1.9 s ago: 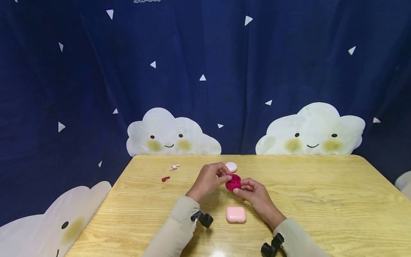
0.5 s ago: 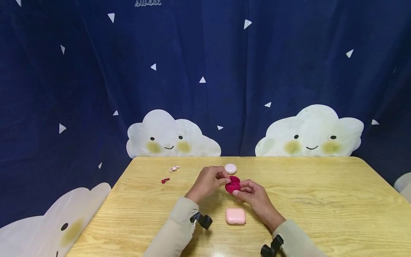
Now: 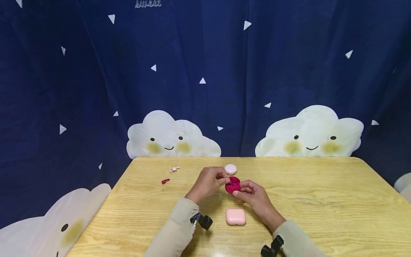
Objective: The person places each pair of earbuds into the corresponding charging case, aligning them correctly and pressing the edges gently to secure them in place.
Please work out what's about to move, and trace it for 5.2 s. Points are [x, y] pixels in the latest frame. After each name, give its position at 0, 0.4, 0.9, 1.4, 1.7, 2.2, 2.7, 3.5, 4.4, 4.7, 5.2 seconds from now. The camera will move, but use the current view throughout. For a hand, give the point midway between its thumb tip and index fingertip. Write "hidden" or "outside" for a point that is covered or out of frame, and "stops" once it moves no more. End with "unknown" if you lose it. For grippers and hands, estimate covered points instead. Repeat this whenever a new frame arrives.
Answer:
left hand: [230, 180] [230, 181] [229, 179] [228, 188] [229, 188] [228, 189] [208, 177] [166, 172] [168, 180] stops

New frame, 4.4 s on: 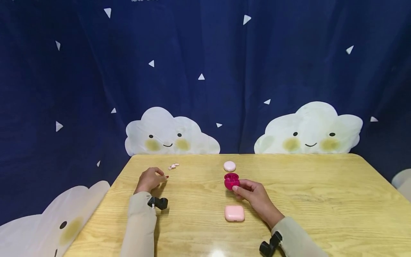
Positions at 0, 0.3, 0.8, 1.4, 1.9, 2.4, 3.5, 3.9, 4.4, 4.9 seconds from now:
magenta earbud: [166, 177] [166, 177] [166, 177] [166, 178] [169, 174] [179, 168] [208, 164] [211, 166] [218, 169] [221, 169]
left hand: [167, 177] [167, 178] [166, 180] [166, 180] [171, 176] [181, 168] [210, 165] [216, 167] [222, 167] [223, 168]

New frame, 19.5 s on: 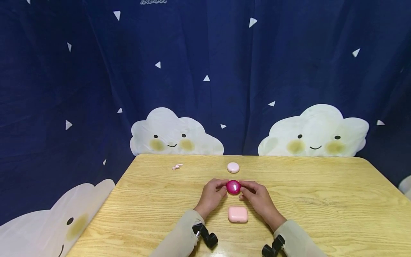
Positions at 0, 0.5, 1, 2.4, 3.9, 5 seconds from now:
left hand: [229, 184] [229, 184] [229, 183] [226, 164] [226, 164] [232, 167]
right hand: [240, 185] [241, 185] [241, 185] [247, 165] [247, 165] [242, 168]

